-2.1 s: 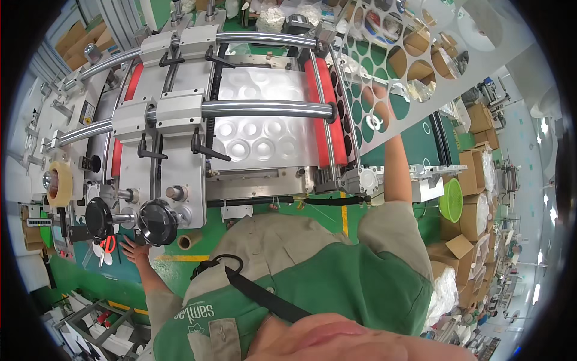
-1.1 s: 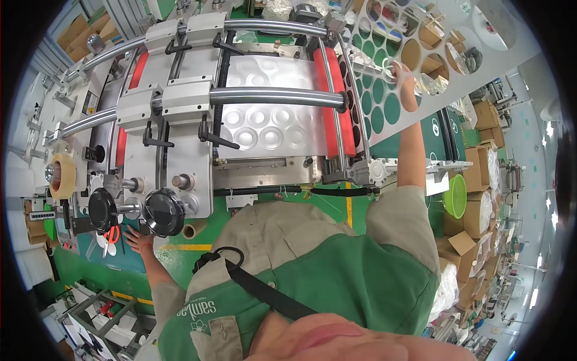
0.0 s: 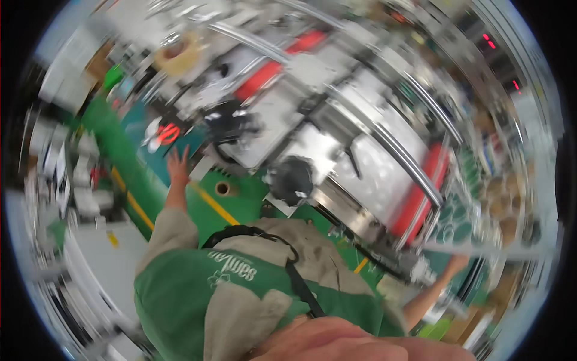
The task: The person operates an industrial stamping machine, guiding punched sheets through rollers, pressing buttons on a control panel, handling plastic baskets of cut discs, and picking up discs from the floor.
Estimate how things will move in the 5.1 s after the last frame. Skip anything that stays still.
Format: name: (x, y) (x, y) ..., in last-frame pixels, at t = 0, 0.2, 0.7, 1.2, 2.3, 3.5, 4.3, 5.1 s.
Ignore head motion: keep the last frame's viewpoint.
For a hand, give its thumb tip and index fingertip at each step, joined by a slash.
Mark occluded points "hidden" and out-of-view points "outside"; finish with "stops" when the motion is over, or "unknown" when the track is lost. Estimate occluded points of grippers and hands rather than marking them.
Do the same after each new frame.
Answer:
left hand: (189, 177)/(187, 145) (190, 178)/(187, 146) (198, 175)/(195, 149) (199, 177)/(198, 153) (187, 165)/(186, 141) (183, 154)/(181, 143) (185, 154)/(187, 137) (185, 157)/(188, 136)
right hand: (461, 245)/(463, 242) (453, 252)/(460, 248) (260, 216)/(259, 212) (238, 221)/(237, 217) (301, 255)/(302, 250) (467, 226)/(472, 219) (458, 228)/(463, 220) (495, 212)/(496, 203)

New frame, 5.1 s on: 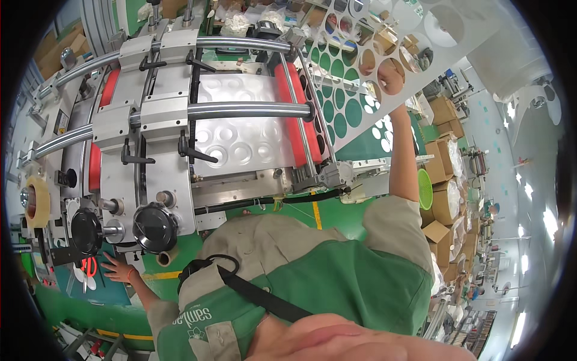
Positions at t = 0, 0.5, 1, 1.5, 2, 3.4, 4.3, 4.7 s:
left hand: (118, 268)/(103, 252) (117, 269)/(103, 254) (117, 262)/(103, 253) (120, 271)/(102, 253) (123, 272)/(103, 254) (127, 264)/(105, 255) (123, 256)/(104, 245) (132, 221)/(119, 205)
right hand: (373, 74)/(366, 66) (369, 87)/(368, 85) (361, 22)/(358, 17) (362, 43)/(361, 41) (320, 82)/(321, 85) (342, 114)/(338, 109) (366, 185)/(367, 179) (330, 253)/(331, 248)

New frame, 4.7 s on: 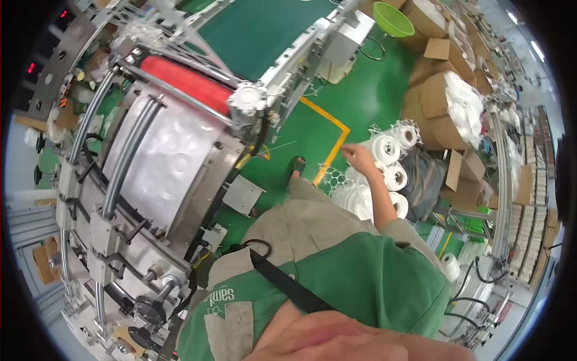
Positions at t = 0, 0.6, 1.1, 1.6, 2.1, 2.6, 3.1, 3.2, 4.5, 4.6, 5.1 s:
red plastic basket of white discs: hidden (352, 10) (352, 10) (352, 10) (352, 10) (352, 10) (352, 10) (338, 1) (395, 20) stops
green plastic basket: (393, 19) (393, 19) (393, 19) (393, 19) (393, 19) (393, 19) (393, 19) (393, 19) (424, 13) (422, 13) (384, 0)
left hand: (193, 268)/(175, 270) (244, 213)/(230, 202) (385, 113)/(384, 103) (389, 63)/(389, 59) (405, 44)/(403, 41) (403, 42)/(399, 43) (342, 37)/(342, 48) (337, 37)/(340, 50) (387, 38)/(384, 39) (387, 37)/(383, 39) (399, 33)/(388, 33)
right hand: (346, 153)/(344, 148) (368, 159)/(366, 154) (380, 133)/(378, 130) (391, 103)/(389, 102) (415, 118)/(413, 120) (417, 64)/(416, 64) (409, 47)/(409, 53) (406, 43)/(408, 53) (436, 36)/(435, 38) (435, 35)/(434, 38) (405, 15)/(404, 16)

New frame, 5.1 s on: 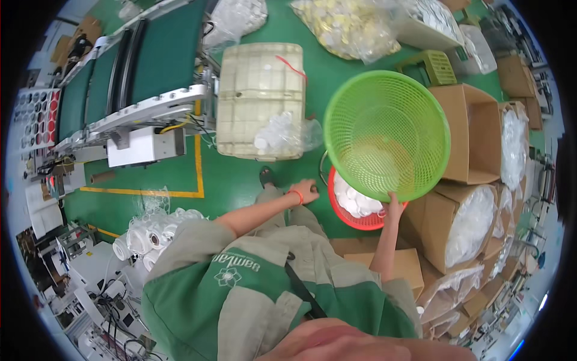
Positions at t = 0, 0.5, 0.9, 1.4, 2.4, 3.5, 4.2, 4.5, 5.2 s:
green plastic basket: (387, 135) (253, 77) (254, 72) (39, 271) hidden hidden hidden hidden hidden
left hand: (319, 197)/(315, 178) (210, 228)/(206, 221) (209, 225)/(209, 214) unknown
right hand: (391, 192)/(391, 190) (288, 101)/(291, 103) (280, 93)/(285, 96) (278, 129)/(277, 125) (80, 192)/(80, 191) unknown

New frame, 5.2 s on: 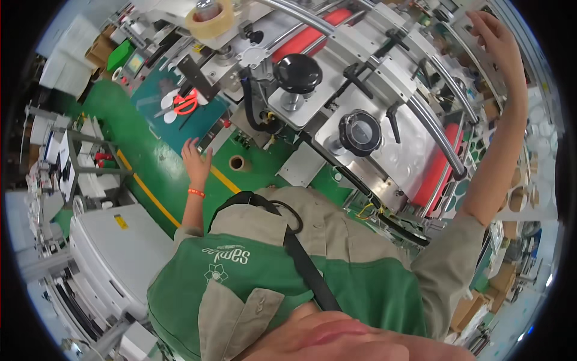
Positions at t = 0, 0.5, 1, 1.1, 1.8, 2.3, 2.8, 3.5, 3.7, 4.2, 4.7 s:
left hand: (208, 152)/(194, 140) (196, 145)/(202, 124) (192, 145)/(197, 124) (192, 145)/(197, 124) (208, 131)/(198, 110) (208, 137)/(196, 110) (209, 137)/(198, 109) (197, 136)/(199, 111) (201, 137)/(199, 111) (202, 138)/(199, 111) (205, 135)/(201, 110)
right hand: (472, 18)/(470, 17) (350, 275)/(346, 274) (320, 291)/(321, 288) (323, 289)/(323, 287) (334, 283)/(334, 280) (375, 284)/(371, 281) (481, 191)/(485, 179) (520, 159)/(528, 152) (527, 143)/(533, 138) (483, 158)/(479, 156) (510, 176)/(511, 175)

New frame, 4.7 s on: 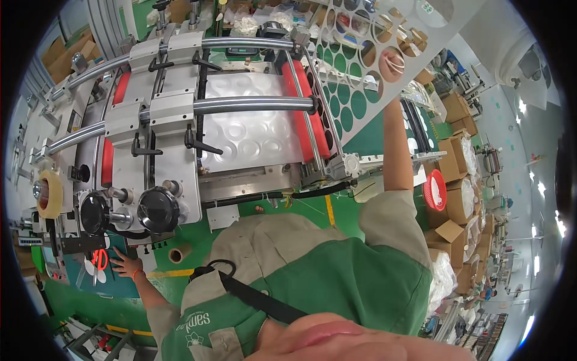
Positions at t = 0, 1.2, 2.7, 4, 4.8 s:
thin white scrap rings: (393, 62) (385, 95) hidden hidden hidden
right hand: (374, 54)/(376, 52) (369, 90)/(370, 85) (347, 110)/(351, 108) (354, 82)/(355, 78) (354, 91)/(354, 87)

